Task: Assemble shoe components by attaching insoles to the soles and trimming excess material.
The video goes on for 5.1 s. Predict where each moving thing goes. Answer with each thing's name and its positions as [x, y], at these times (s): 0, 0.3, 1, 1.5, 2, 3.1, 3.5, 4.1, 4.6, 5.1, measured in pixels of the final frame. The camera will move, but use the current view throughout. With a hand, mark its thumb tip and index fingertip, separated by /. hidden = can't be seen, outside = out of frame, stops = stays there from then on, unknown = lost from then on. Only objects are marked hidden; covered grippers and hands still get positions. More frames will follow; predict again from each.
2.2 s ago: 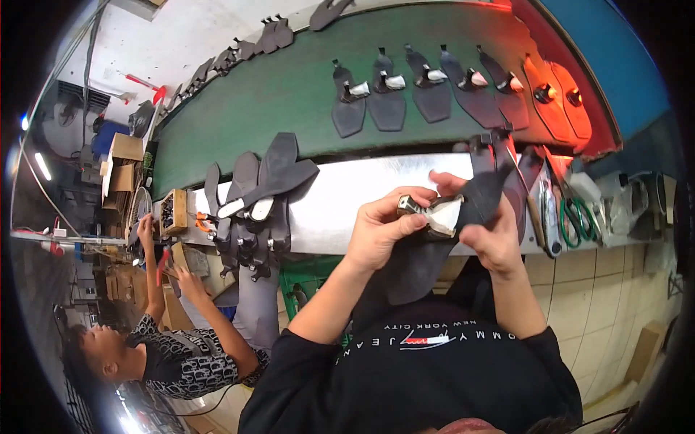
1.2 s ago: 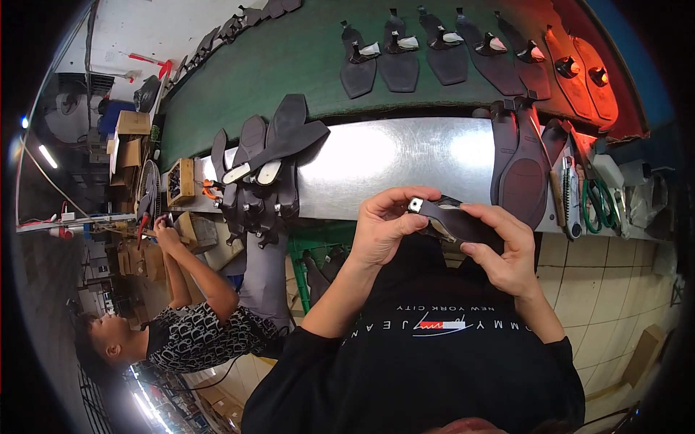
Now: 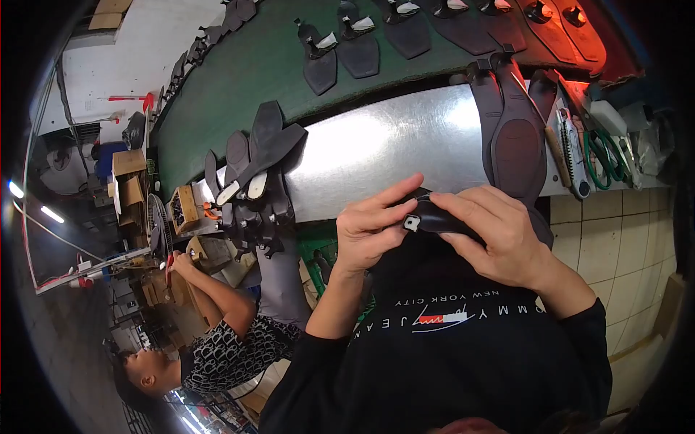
black shoe sole: [456, 220] [455, 219] [453, 206] [456, 208] [455, 224] [441, 190] [401, 133] [444, 136] [481, 165] [476, 166]
black shoe heel with white top: [419, 213] [425, 207] [423, 206] [426, 205] [420, 219] [348, 218] [374, 198] [406, 217] [403, 211] [392, 215]
wooden-handled metal blade tool: [549, 136] [549, 136] [549, 136] [549, 136] [549, 136] [549, 136] [551, 105] [437, 211] [425, 223] [418, 214]
left hand: [401, 228]/[413, 201] [409, 226]/[422, 195] [414, 214]/[420, 178] [418, 209]/[424, 176] [413, 213]/[429, 190] [350, 196]/[354, 191] [364, 178]/[379, 170] [389, 178]/[406, 183] [360, 175]/[404, 191] [342, 174]/[390, 194]
right hand: [454, 235]/[443, 199] [452, 227]/[440, 192] [453, 229]/[445, 218] [449, 234]/[449, 218] [454, 225]/[459, 214] [500, 144]/[499, 137] [556, 112]/[552, 94] [446, 213]/[433, 192] [434, 229]/[426, 195] [435, 219]/[432, 211]

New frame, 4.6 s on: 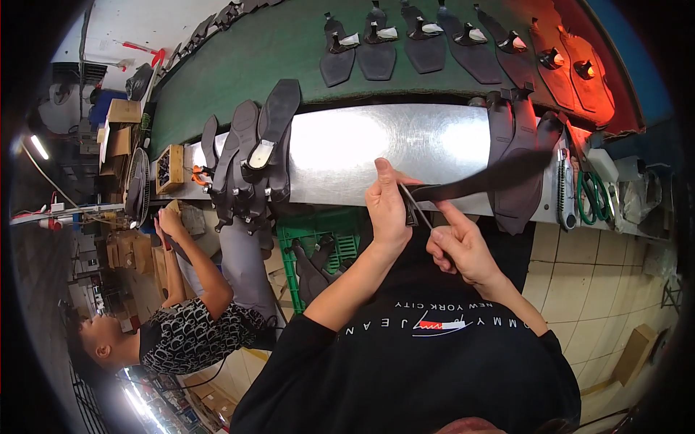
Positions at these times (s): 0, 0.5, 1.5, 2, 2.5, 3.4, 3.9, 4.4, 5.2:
black shoe sole: [489, 179] [486, 179] [449, 117] [230, 147] [235, 140] stops
black shoe heel with white top: [410, 206] [398, 209] [379, 198] [204, 193] [210, 192] stops
black shoe sole: [337, 58] [337, 58] [337, 58] [337, 58] [337, 58] [431, 172] [459, 204] [450, 215] [441, 219]
black shoe heel with white top: [344, 42] [344, 42] [344, 42] [344, 42] [344, 42] [425, 163] [414, 208] [413, 203] [410, 202]
wooden-handled metal blade tool: [427, 222] [425, 211] [396, 259] [471, 173] [540, 149] [549, 162] stops
left hand: [377, 164]/[412, 189] [358, 159]/[399, 189] [356, 143]/[382, 165] [204, 188]/[199, 191] [327, 49]/[309, 42] [411, 169]/[416, 150] [398, 214]/[398, 183] [400, 213]/[403, 183] [402, 218]/[405, 187]
right hand: [434, 230]/[428, 199] [437, 220]/[435, 213] [403, 261]/[411, 258] [475, 180]/[474, 190] [543, 167]/[544, 144] [478, 142]/[451, 114] [453, 240]/[462, 207] [459, 237]/[453, 200] [454, 234]/[443, 202]

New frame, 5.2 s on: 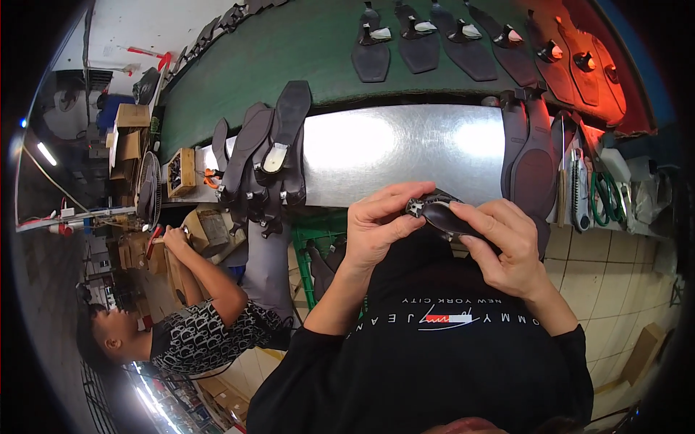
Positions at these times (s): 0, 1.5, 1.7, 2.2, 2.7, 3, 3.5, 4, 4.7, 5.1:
black shoe sole: [456, 220] [467, 215] [465, 217] [467, 219] [473, 233] [471, 234] [467, 232] [398, 135] [444, 130] [447, 147]
black shoe heel with white top: [426, 206] [431, 211] [432, 213] [434, 211] [426, 228] [423, 233] [418, 232] [357, 201] [402, 213] [406, 221]
wooden-handled metal blade tool: [561, 168] [561, 168] [561, 168] [561, 168] [561, 168] [561, 168] [561, 168] [561, 166] [433, 226] [442, 206]
left hand: [418, 222]/[421, 191] [424, 219]/[434, 183] [424, 219]/[435, 185] [425, 217]/[437, 183] [427, 225]/[444, 204] [432, 228]/[444, 219] [440, 226]/[436, 228] [351, 182]/[360, 177] [395, 174]/[407, 181] [398, 181]/[410, 191]
right hand: [469, 238]/[459, 207] [462, 233]/[452, 226] [461, 244]/[452, 230] [451, 243]/[455, 228] [465, 240]/[465, 218] [460, 240]/[466, 217] [453, 236]/[460, 226] [567, 162]/[570, 143] [441, 236]/[435, 190] [447, 216]/[438, 193]

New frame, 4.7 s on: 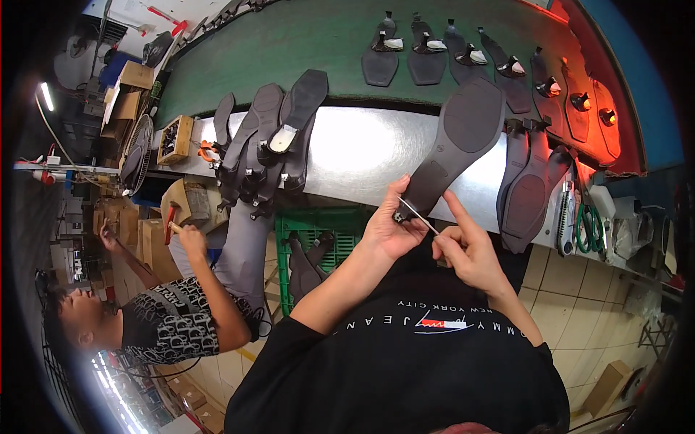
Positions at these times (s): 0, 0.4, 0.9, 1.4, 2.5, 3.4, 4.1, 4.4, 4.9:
black shoe sole: [456, 143] [457, 159] [476, 172] [491, 191] [363, 110] [265, 119] stops
black shoe heel with white top: [404, 214] [408, 222] [407, 211] [398, 216] [371, 182] hidden hidden hidden hidden
black shoe sole: [381, 58] [381, 58] [381, 58] [381, 58] [381, 58] [381, 58] [366, 57] [440, 156] [498, 218]
black shoe heel with white top: [388, 43] [388, 43] [388, 43] [388, 43] [388, 43] [388, 43] [355, 34] [435, 127] [421, 189]
wooden-handled metal blade tool: [434, 230] [445, 213] [431, 226] [433, 222] [413, 241] [549, 186] [551, 186] stops
left hand: [404, 176]/[414, 184] [408, 182]/[416, 193] [378, 170]/[414, 195] [339, 172]/[411, 198] [333, 137]/[361, 149] [363, 50]/[345, 38] [364, 41]/[353, 36] [419, 124]/[419, 111] [405, 188]/[412, 171]
right hand: [441, 240]/[441, 197] [449, 223]/[442, 200] [436, 234]/[432, 205] [441, 237]/[436, 230] [432, 248]/[431, 249] [551, 197]/[557, 176] [565, 195]/[573, 174] [487, 184]/[493, 151] [537, 169]/[505, 167]

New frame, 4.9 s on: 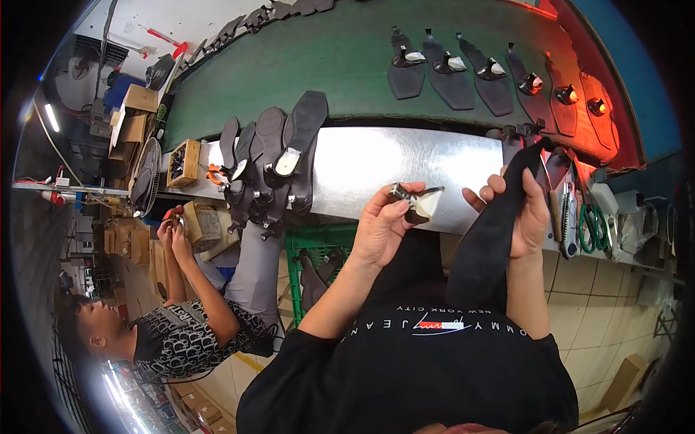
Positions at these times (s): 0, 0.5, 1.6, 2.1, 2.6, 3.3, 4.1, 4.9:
black shoe sole: [494, 226] [465, 228] [459, 237] [463, 238] [464, 244] [464, 246] [465, 231] [467, 236]
black shoe heel with white top: [418, 203] [423, 224] [425, 228] [428, 228] [433, 231] [435, 239] [437, 224] [440, 225]
left hand: [403, 203]/[408, 186] [410, 223]/[414, 199] [417, 235]/[420, 211] [419, 235]/[424, 212] [423, 245]/[433, 220] [411, 252]/[431, 232] [431, 234]/[444, 203] [431, 229]/[445, 202]
right hand: [529, 174]/[497, 175] [457, 263]/[480, 233] [457, 255]/[457, 225] [461, 253]/[459, 223] [460, 257]/[458, 224] [459, 258]/[456, 231] [462, 244]/[461, 235] [455, 256]/[458, 242]

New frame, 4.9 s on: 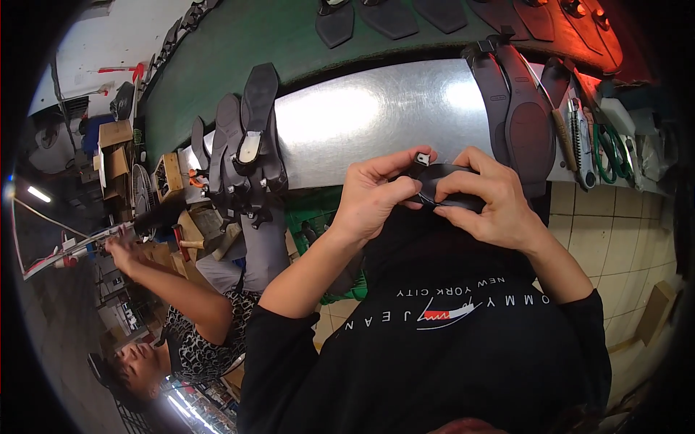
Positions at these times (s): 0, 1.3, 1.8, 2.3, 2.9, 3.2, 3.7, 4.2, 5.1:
black shoe sole: [456, 188] [454, 202] [460, 203] [382, 111] [431, 119] [432, 120] [444, 132] [457, 139] [387, 80]
black shoe heel with white top: [420, 179] [408, 210] [414, 209] [351, 184] [392, 193] [398, 194] [389, 183] stops
wooden-handled metal blade tool: [556, 114] [556, 114] [556, 114] [549, 96] [422, 197] [434, 171] [424, 197] [421, 186] [422, 179]
left hand: [413, 185]/[425, 148] [419, 195]/[426, 191] [428, 199]/[429, 197] [338, 163]/[349, 150] [383, 153]/[395, 160] [387, 154]/[400, 157] [341, 148]/[387, 161] [320, 154]/[384, 166] [339, 130]/[394, 139]
right hand: [448, 212]/[448, 195] [443, 208]/[449, 191] [445, 204]/[449, 198] [553, 100]/[552, 90] [432, 204]/[422, 162] [445, 185]/[431, 158] [430, 202]/[422, 169] [435, 198]/[428, 193] [437, 187]/[435, 183]

